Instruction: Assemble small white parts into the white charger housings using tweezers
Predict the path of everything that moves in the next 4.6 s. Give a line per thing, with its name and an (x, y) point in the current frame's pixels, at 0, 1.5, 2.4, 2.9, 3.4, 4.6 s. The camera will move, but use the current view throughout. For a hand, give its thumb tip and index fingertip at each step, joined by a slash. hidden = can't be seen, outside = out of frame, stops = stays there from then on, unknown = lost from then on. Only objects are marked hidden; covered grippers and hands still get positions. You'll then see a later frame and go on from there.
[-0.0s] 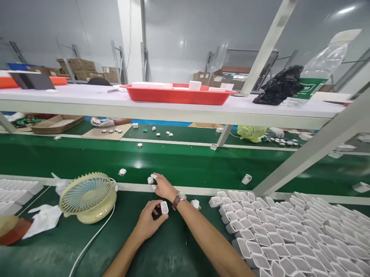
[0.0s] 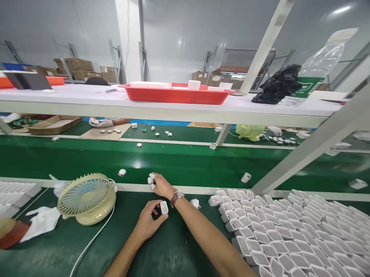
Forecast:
white charger housing: (164, 207) hidden hidden hidden hidden (169, 217)
small white charger module: (151, 180) hidden hidden hidden hidden (205, 242)

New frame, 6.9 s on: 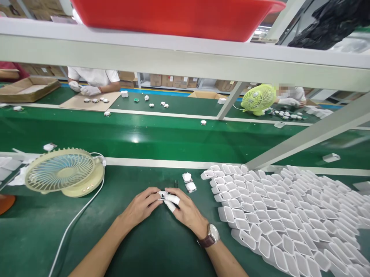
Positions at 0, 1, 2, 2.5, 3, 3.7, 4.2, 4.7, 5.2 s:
right hand: (168, 201)/(162, 194) (169, 204)/(162, 194) (168, 205)/(163, 198) (168, 204)/(163, 191) (168, 204)/(161, 192) (168, 205)/(160, 195) (169, 204)/(162, 193) (168, 205)/(162, 198) (181, 202)/(166, 195)

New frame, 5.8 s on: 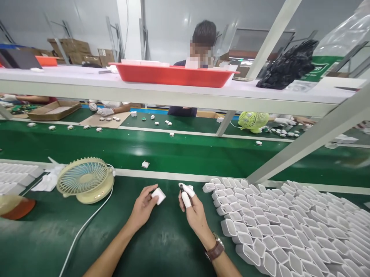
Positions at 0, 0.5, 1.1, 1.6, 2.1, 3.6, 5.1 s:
white charger housing: (158, 196) (164, 189) (163, 184) (157, 184) (158, 186) (153, 191) (152, 187)
black tweezers: (184, 194) (175, 199) (184, 201) (177, 204) (174, 204) (165, 221) (165, 221)
small white charger module: (146, 165) (146, 165) (146, 165) (146, 165) (146, 165) (189, 168) (178, 193)
left hand: (157, 195)/(158, 187) (156, 195)/(151, 184) (158, 195)/(153, 181) (161, 197)/(155, 185) (163, 201)/(156, 187) (157, 195)/(154, 187) (159, 203)/(161, 199)
right hand: (183, 194)/(176, 189) (174, 199)/(171, 195) (179, 197)/(175, 195) (173, 203)/(169, 195) (171, 205)/(165, 200) (190, 179)/(186, 170) (165, 205)/(158, 195)

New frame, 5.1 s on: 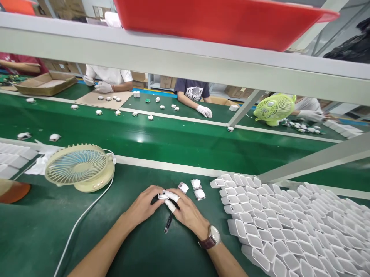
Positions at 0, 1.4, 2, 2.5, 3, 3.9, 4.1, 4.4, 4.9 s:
white charger housing: (163, 196) (166, 197) (185, 201) (192, 162) (231, 164) stops
white charger housing: hidden hidden hidden hidden hidden (186, 178) (166, 181) (160, 184) (164, 180)
left hand: (163, 198)/(166, 194) (159, 186)/(156, 180) (164, 192)/(166, 185) (174, 159)/(170, 149) (202, 163)/(196, 167) (184, 182)/(186, 181) (167, 184)/(166, 182) (163, 186)/(161, 168) (161, 185)/(165, 173)
right hand: (170, 201)/(163, 190) (167, 216)/(156, 212) (164, 218)/(159, 218) (162, 223)/(161, 218) (160, 222)/(160, 216) (162, 221)/(158, 215) (162, 219)/(158, 217) (163, 218)/(156, 216) (166, 218)/(157, 216)

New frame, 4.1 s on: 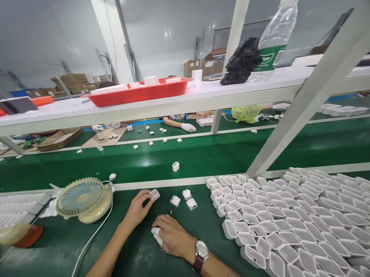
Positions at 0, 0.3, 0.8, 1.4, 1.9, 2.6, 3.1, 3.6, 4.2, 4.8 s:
white charger housing: (154, 195) (151, 200) (154, 196) (157, 200) (151, 200) (156, 204) (157, 202) (154, 203) (155, 208) (156, 209)
small white charger module: (112, 177) (112, 177) (112, 177) (112, 177) (112, 177) (132, 177) (143, 184) (159, 194) (164, 226) (168, 223)
small white charger module: (104, 179) (104, 179) (104, 179) (104, 179) (104, 179) (104, 179) (140, 185) (172, 190) (182, 191) (182, 191)
left hand: (155, 198)/(154, 197) (154, 202)/(150, 185) (153, 201)/(154, 189) (156, 204)/(153, 202) (151, 203)/(151, 190) (160, 211)/(157, 196) (161, 212)/(159, 197) (157, 206)/(157, 195) (157, 212)/(157, 198) (158, 214)/(158, 198)
right hand: (157, 235)/(153, 233) (158, 234)/(151, 233) (161, 234)/(152, 233) (159, 234)/(152, 233) (156, 231)/(147, 229) (144, 177)/(139, 173) unknown

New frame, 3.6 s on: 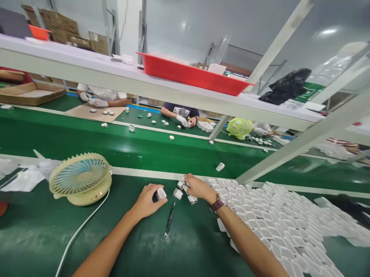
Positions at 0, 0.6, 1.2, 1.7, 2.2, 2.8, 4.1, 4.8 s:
white charger housing: (161, 194) (163, 199) (162, 199) (165, 201) (165, 201) (165, 202) (167, 201) (170, 205)
small white charger module: (186, 187) (210, 222) (221, 220) (206, 198) (192, 193) (189, 193) (183, 195) hidden
left hand: (164, 197)/(164, 186) (165, 202)/(165, 189) (163, 204)/(164, 189) (165, 203)/(167, 188) (163, 204)/(166, 187) (163, 205)/(166, 187) (166, 206)/(168, 202) (171, 211)/(169, 197)
right hand: (187, 184)/(182, 183) (193, 227)/(187, 211) (203, 227)/(191, 213) (184, 206)/(179, 194) (180, 208)/(177, 194) (180, 209)/(178, 193) (173, 206)/(168, 197) (176, 204)/(172, 196)

